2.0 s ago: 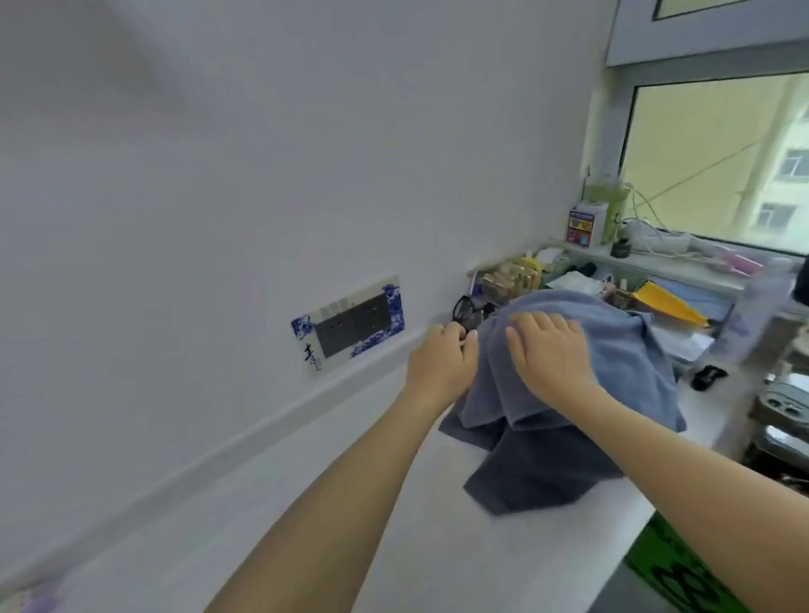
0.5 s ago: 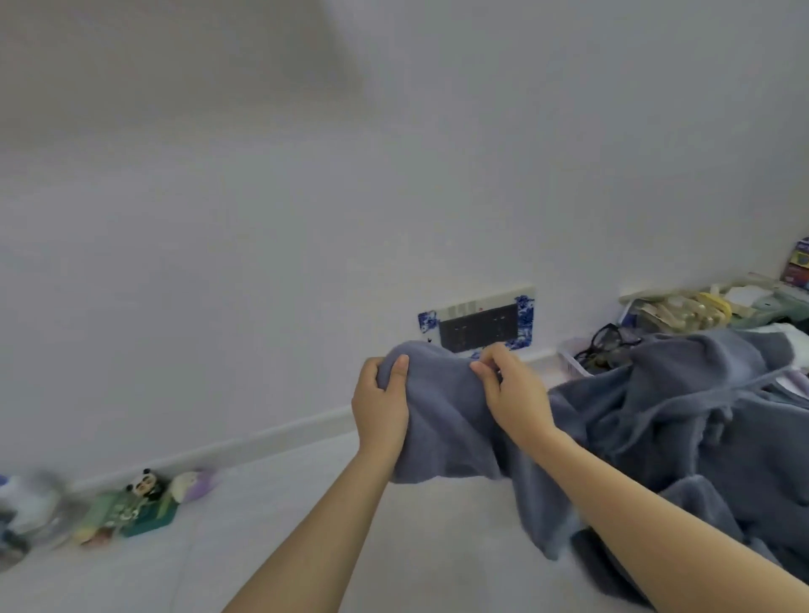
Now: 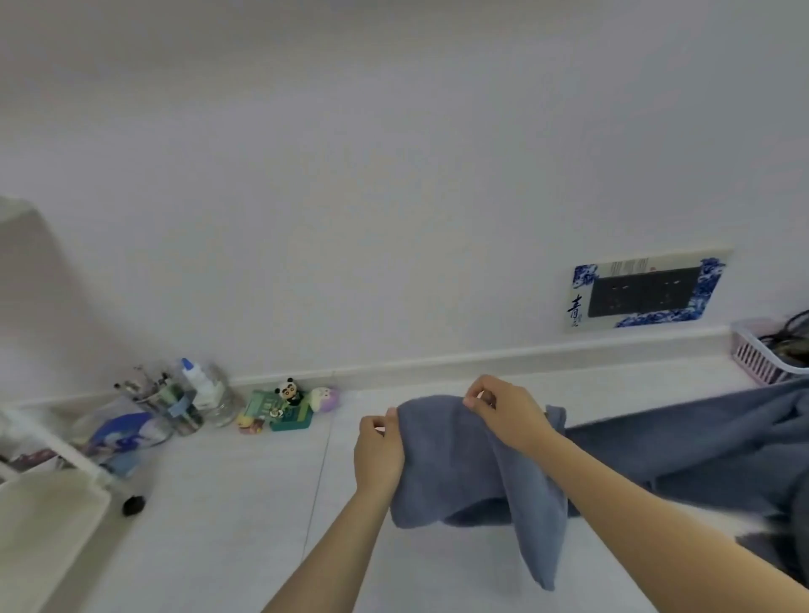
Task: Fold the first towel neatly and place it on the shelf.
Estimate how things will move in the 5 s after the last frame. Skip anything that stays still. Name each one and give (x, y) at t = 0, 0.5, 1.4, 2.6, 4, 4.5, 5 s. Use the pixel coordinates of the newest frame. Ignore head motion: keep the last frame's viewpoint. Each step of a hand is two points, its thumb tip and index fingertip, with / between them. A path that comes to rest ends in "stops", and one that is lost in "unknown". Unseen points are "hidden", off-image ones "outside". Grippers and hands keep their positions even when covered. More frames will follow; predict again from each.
gray-blue towel: (588, 465) (593, 457) (627, 456) (338, 513) (379, 510) (391, 517) (398, 520)
left hand: (390, 404)/(390, 423) (468, 452)/(471, 470) (476, 417)/(467, 416) (126, 582)/(127, 575) outside outside/(254, 591) (253, 605)/(246, 598)
right hand: (468, 397)/(469, 402) (523, 443)/(542, 427) (494, 366)/(458, 396) (199, 516)/(205, 488) (330, 590)/(334, 594) (319, 604)/(325, 572) (331, 587)/(338, 586)

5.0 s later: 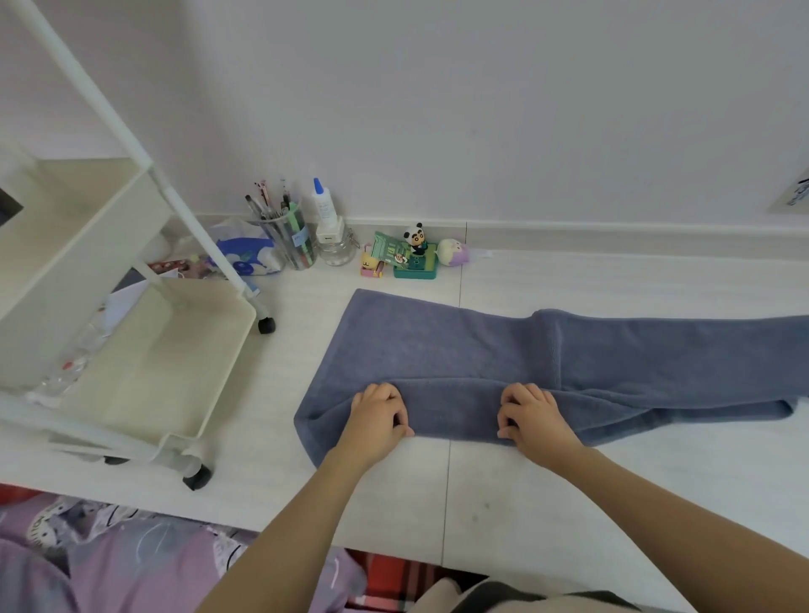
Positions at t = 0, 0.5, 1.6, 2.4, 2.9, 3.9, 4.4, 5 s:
gray-blue towel: (575, 375) (577, 378) (556, 380) (568, 403) (577, 418) (539, 395) (584, 391) (621, 390)
left hand: (416, 425)/(407, 419) (416, 433)/(405, 423) (421, 387)/(402, 356) (475, 418)/(459, 376) (573, 403)/(558, 367) (697, 369)/(675, 347) (761, 377)/(729, 346) outside/(808, 356)
right hand: (494, 422)/(496, 423) (509, 411)/(516, 421) (524, 389)/(529, 382) (589, 437)/(605, 445) (637, 451)/(650, 449) (772, 484)/(796, 488) outside outside

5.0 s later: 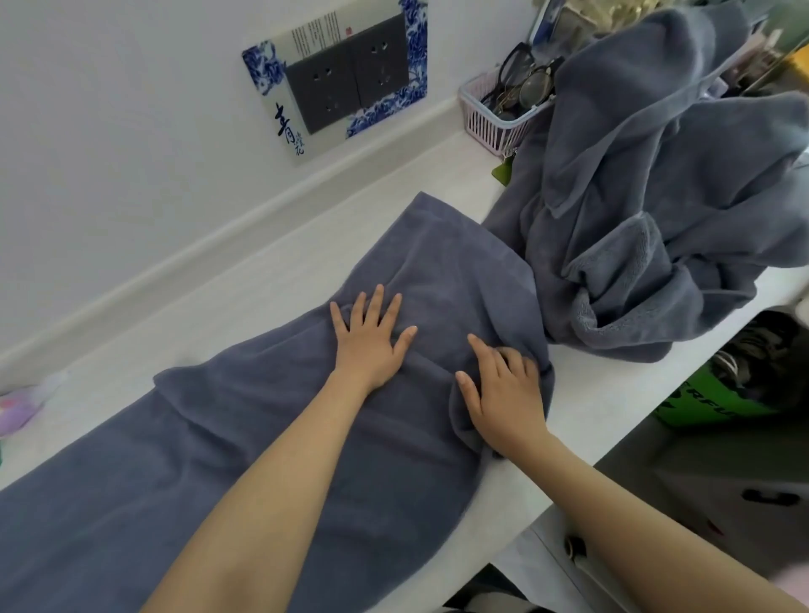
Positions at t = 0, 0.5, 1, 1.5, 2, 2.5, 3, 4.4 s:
gray-blue towel: (227, 487) (236, 470) (233, 480) (251, 473) (387, 416) (338, 465) outside outside
left hand: (410, 324)/(396, 290) (417, 291)/(408, 276) (465, 217)/(437, 244) (428, 178)/(433, 179) (530, 115)/(524, 123) (382, 182)/(389, 184) outside/(2, 329) outside
right hand: (461, 367)/(474, 337) (496, 277)/(506, 277) (455, 323)/(435, 291) (543, 327)/(581, 340) (722, 212)/(717, 220) (474, 340)/(516, 357) (78, 571)/(148, 571) outside

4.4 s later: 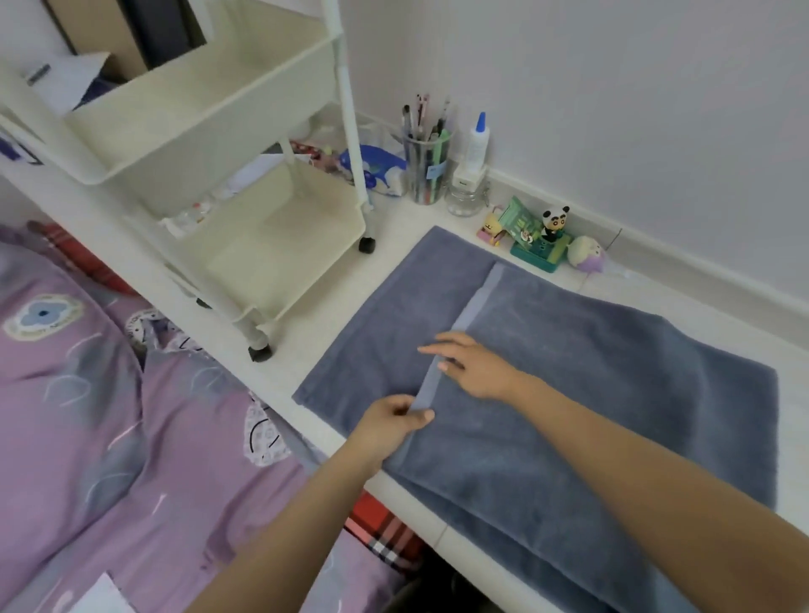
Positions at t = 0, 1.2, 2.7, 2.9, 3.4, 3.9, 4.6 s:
gray-blue towel: (556, 411) (479, 376) (465, 369) (467, 369) (467, 376) (515, 422) (617, 481)
left hand: (435, 409)/(432, 416) (302, 342)/(297, 357) (385, 327)/(366, 303) (387, 327)/(368, 303) (438, 322)/(431, 294) (484, 354)/(477, 324) (706, 436)/(698, 393)
right hand: (439, 360)/(419, 350) (381, 260)/(392, 262) (424, 229)/(431, 231) (420, 228)/(432, 222) (499, 322)/(507, 297) (604, 383)/(617, 362) outside

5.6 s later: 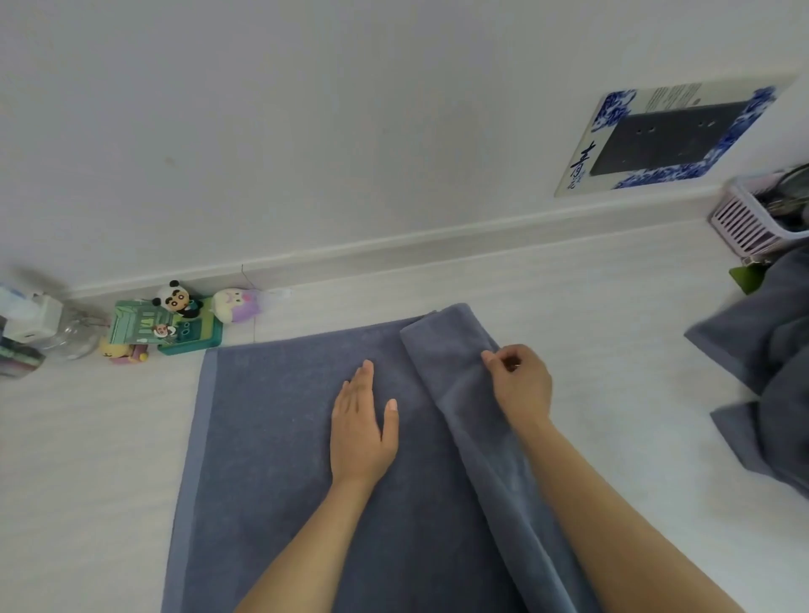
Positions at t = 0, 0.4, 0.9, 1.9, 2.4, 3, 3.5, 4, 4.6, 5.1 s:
gray-blue towel: (367, 487) (399, 467) (404, 466) (391, 481) (402, 474) (394, 479) (382, 473) (388, 476) stops
left hand: (392, 398)/(368, 364) (399, 399)/(382, 367) (396, 398)/(382, 366) (497, 459)/(482, 421) (499, 458)/(481, 416) (497, 463)/(488, 416) (495, 468)/(490, 419) (497, 471)/(489, 419) (501, 472)/(488, 421) (502, 475)/(488, 422)
right hand: (494, 351)/(500, 362) (573, 323)/(582, 317) (567, 314)/(582, 310) (611, 491)/(612, 514) (626, 525)/(618, 529) (579, 536)/(541, 530) (552, 503)/(561, 518) (678, 570)/(683, 576) (729, 599)/(673, 585) outside/(717, 600)

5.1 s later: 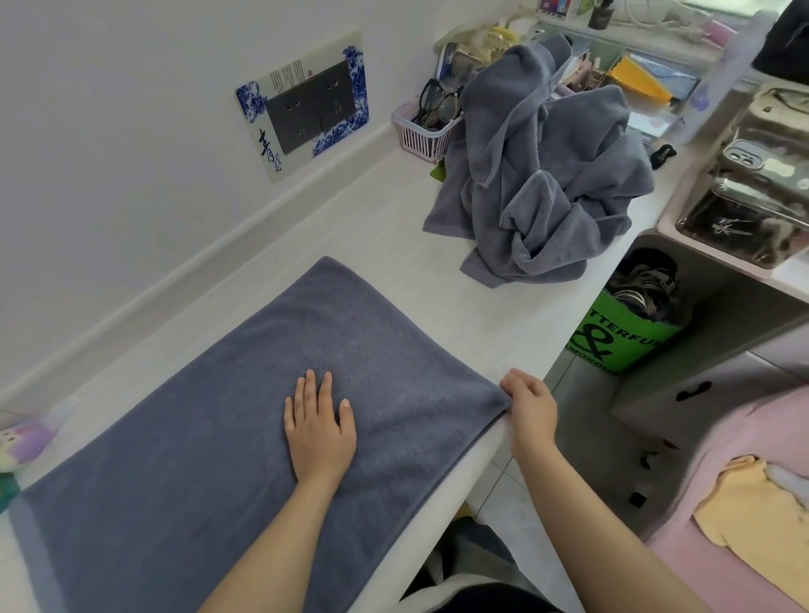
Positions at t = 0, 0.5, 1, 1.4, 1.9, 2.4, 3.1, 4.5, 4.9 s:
gray-blue towel: (259, 468) (265, 461) (269, 440) (269, 433) (332, 378) (335, 368) (343, 380) (363, 387) (361, 375)
left hand: (343, 399)/(323, 374) (370, 414)/(348, 378) (303, 408)/(275, 373) (298, 392)/(261, 369) (290, 437)/(263, 421) (336, 488)/(309, 458) (378, 537)/(369, 527) (333, 415)/(321, 418) (311, 387)/(305, 398)
right hand: (507, 376)/(506, 372) (427, 403)/(432, 369) (392, 327)/(391, 298) (350, 388)/(345, 363) (363, 329)/(354, 309) (392, 381)/(373, 347) (429, 479)/(424, 477) (395, 379)/(402, 360) (387, 344)/(397, 343)

